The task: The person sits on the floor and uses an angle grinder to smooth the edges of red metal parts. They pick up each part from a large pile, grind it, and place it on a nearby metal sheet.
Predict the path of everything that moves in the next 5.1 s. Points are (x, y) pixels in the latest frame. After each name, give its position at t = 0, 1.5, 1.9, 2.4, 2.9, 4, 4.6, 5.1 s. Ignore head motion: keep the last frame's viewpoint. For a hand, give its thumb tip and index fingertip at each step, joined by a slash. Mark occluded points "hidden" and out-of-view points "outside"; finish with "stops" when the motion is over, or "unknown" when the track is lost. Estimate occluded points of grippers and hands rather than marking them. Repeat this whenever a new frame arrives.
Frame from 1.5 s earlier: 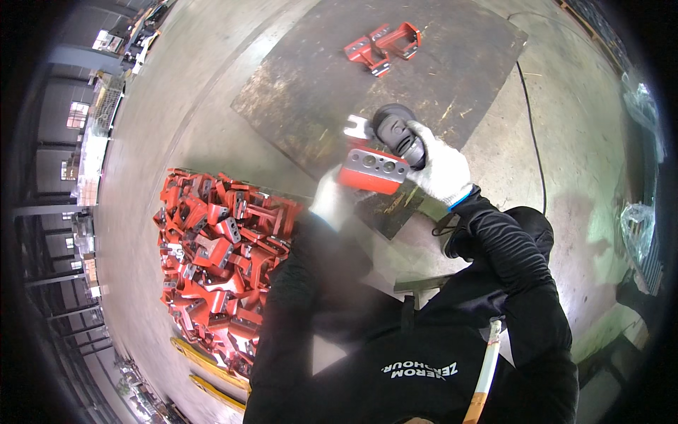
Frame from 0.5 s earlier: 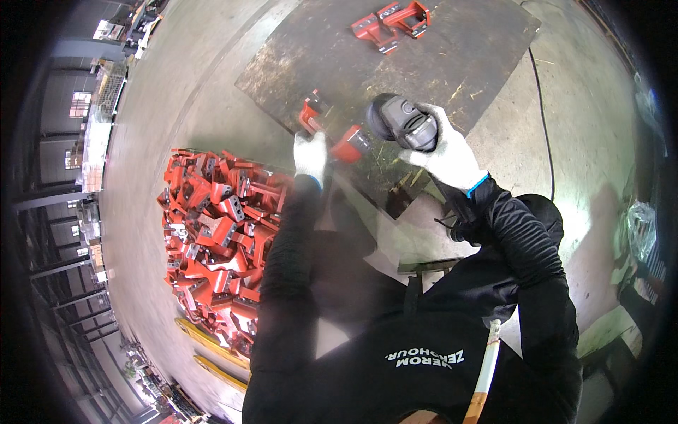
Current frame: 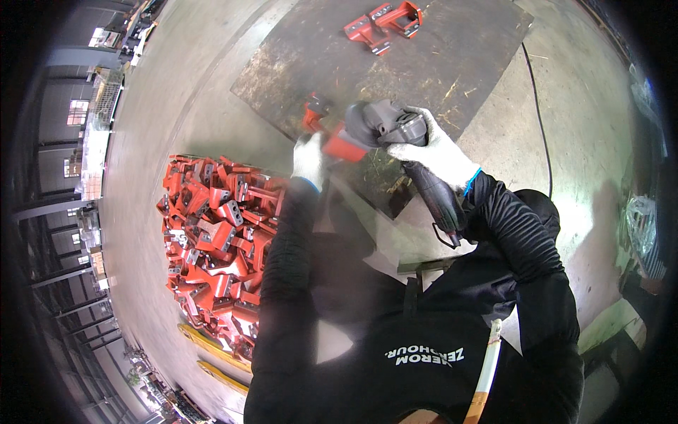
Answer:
black angle grinder: (403, 138) (384, 126) (398, 126) (393, 131) (421, 121) (392, 139) (425, 193) (413, 181)
red metal bracket: (332, 135) (341, 127) (331, 124) (323, 126) (339, 130) (375, 160) (377, 152) (379, 147)
left hand: (320, 131)/(324, 131) (326, 130)/(335, 128) (311, 131)/(323, 130) (305, 130)/(320, 129) (328, 135)/(335, 131) (368, 170)/(358, 158) (370, 167)/(361, 158) (373, 163)/(364, 156)
right hand: (393, 152)/(400, 111) (374, 155)/(396, 106) (392, 154)/(413, 110) (390, 162)/(404, 110) (406, 138)/(429, 98) (380, 142)/(394, 122) (404, 183)/(423, 169) (403, 196)/(415, 169)

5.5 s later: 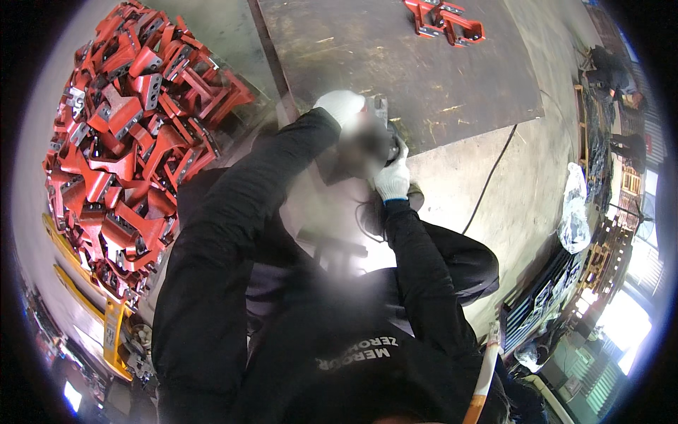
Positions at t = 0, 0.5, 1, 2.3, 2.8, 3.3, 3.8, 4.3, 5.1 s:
black angle grinder: (383, 152) (378, 150) (376, 151) (385, 145) (381, 146) (378, 114) (382, 141) (448, 165) (487, 180)
red metal bracket: (373, 111) (377, 111) (376, 111) (378, 111) (373, 114) (361, 117) (364, 114) (343, 122) (468, 19)
left hand: (357, 124)/(352, 109) (360, 124)/(356, 109) (359, 124)/(353, 110) (361, 124)/(354, 110) (359, 125)/(354, 107) (357, 125)/(354, 104) (357, 125)/(353, 103) (347, 125)/(339, 107) (288, 48)/(276, 41)
right hand: (367, 154)/(398, 139) (364, 144)/(378, 117) (363, 167)/(391, 139) (374, 158)/(400, 134) (366, 157)/(394, 130) (364, 127)/(390, 102) (370, 154)/(398, 130) (467, 139)/(468, 142) (520, 154)/(508, 149)

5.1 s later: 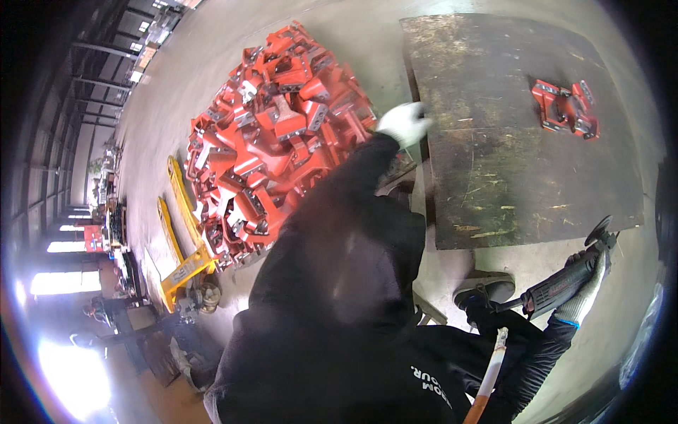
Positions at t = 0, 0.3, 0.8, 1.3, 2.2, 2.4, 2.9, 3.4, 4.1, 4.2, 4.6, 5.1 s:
black angle grinder: (567, 278) (562, 271) (558, 266) (545, 257) (526, 247) (529, 247) (520, 251) (522, 237) stops
red metal bracket: (317, 164) (304, 168) (306, 165) (337, 105) (494, 177) (493, 176) (494, 153) (492, 156) (493, 159) (493, 160) (492, 167) (492, 168)
left hand: (430, 121)/(422, 112) (314, 170)/(316, 171) (319, 171)/(314, 164) (369, 128)/(365, 122) (462, 172)/(472, 154) (463, 172)/(475, 154) (470, 160)/(469, 135) (470, 160)/(471, 136) (464, 158)/(472, 137) (464, 158)/(473, 138) (464, 167)/(474, 148) (464, 167)/(475, 149)
right hand: (600, 255)/(592, 250) (594, 243)/(584, 243) (590, 235)/(581, 234) (571, 227)/(565, 226) (540, 221)/(537, 213) (543, 222)/(530, 219) (526, 227)/(531, 217) (516, 227)/(538, 211) stops

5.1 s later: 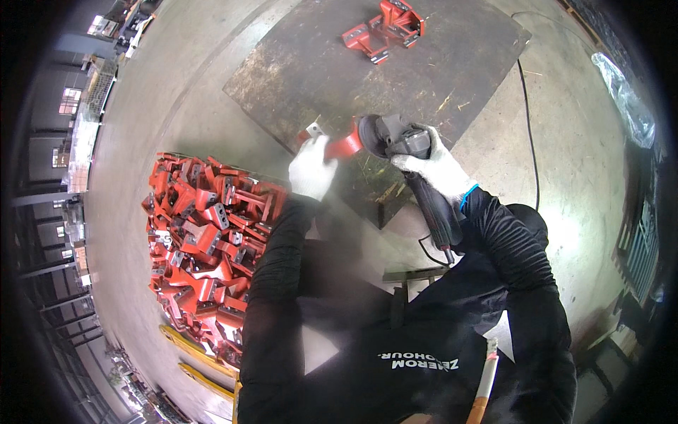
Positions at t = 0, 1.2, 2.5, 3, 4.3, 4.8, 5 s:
black angle grinder: (414, 159) (426, 179) (419, 147) (390, 122) (397, 122) (384, 122) (386, 122)
red metal bracket: (338, 142) (329, 130) (350, 151) (364, 145) (362, 143) (381, 158) (379, 154)
left hand: (330, 158)/(325, 138) (320, 149)/(308, 124) (330, 151)/(337, 146) (336, 144)/(348, 139) (332, 143)/(345, 139) (359, 158)/(369, 151) (349, 150)/(364, 145)
right hand: (396, 160)/(409, 129) (408, 155)/(418, 138) (402, 141)/(421, 118) (398, 159)/(406, 112) (407, 155)/(413, 111) (400, 157)/(400, 113) (400, 158)/(405, 120)

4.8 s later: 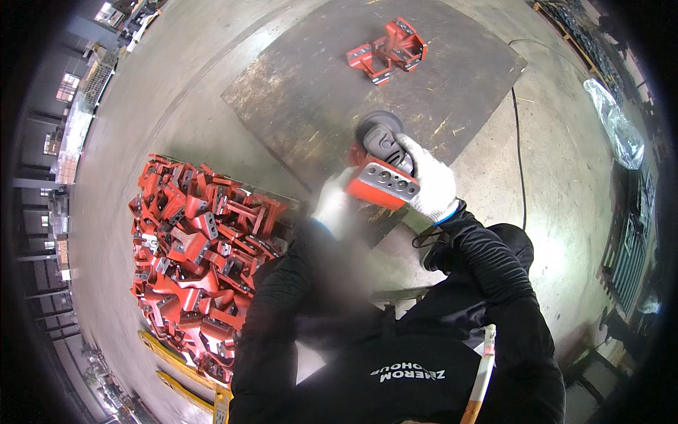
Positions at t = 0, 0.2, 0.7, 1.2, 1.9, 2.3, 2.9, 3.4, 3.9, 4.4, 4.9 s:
black angle grinder: (386, 143) (387, 144) (391, 143) (398, 146) (406, 149) (392, 164) (399, 171) (412, 181) (382, 149) (381, 153) (391, 160)
red metal bracket: (379, 178) (378, 175) (379, 177) (381, 187) (329, 159) (322, 162) (325, 157) (323, 149) (332, 154) (335, 157) (333, 149)
left hand: (359, 177)/(367, 171) (350, 169)/(364, 165) (357, 173)/(368, 171) (366, 185)/(371, 177) (315, 151)/(310, 151) (310, 155)/(300, 155) (312, 153)/(314, 153) (296, 149)/(309, 145) (314, 153)/(323, 151) (319, 154)/(328, 153) (309, 155)/(321, 152)
right hand: (399, 179)/(403, 135) (398, 179)/(406, 143) (401, 177)/(408, 140) (395, 176)/(411, 136) (399, 181)/(420, 135) (386, 197)/(403, 148) (391, 182)/(399, 145) (399, 181)/(406, 156) (373, 180)/(397, 136) (371, 183)/(396, 138) (382, 188)/(403, 146)

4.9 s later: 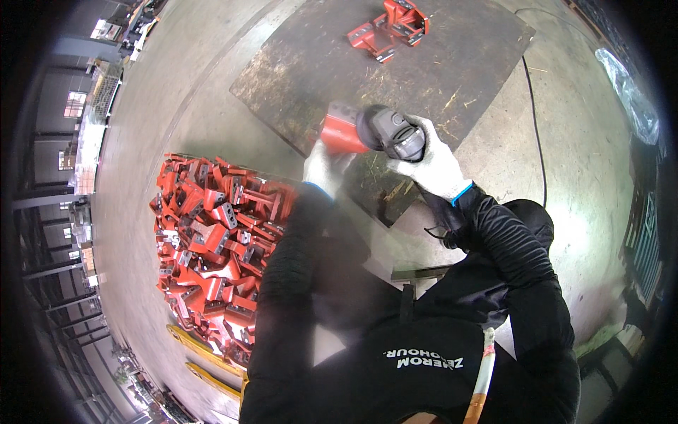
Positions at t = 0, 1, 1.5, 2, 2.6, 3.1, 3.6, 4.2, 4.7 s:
black angle grinder: (398, 136) (417, 122) (435, 146) (389, 143) (412, 168) (414, 177) (403, 178) (417, 164) (395, 167)
red metal bracket: (343, 129) (337, 138) (369, 150) (362, 161) (368, 159) (370, 166) (370, 154) (379, 145) (377, 147)
left hand: (319, 137)/(332, 134) (317, 135)/(329, 133) (367, 159)/(358, 145) (356, 176)/(339, 151) (359, 167)/(350, 157) (361, 163)/(352, 158) (363, 164)/(354, 160) (372, 157)/(365, 155) (370, 157)/(364, 156)
right hand: (391, 164)/(411, 120) (407, 148)/(428, 105) (420, 152)/(442, 123) (385, 159)/(395, 130) (389, 160)/(412, 135) (404, 189)/(416, 158) (399, 194)/(404, 166) (396, 166)/(402, 134) (393, 182)/(398, 148)

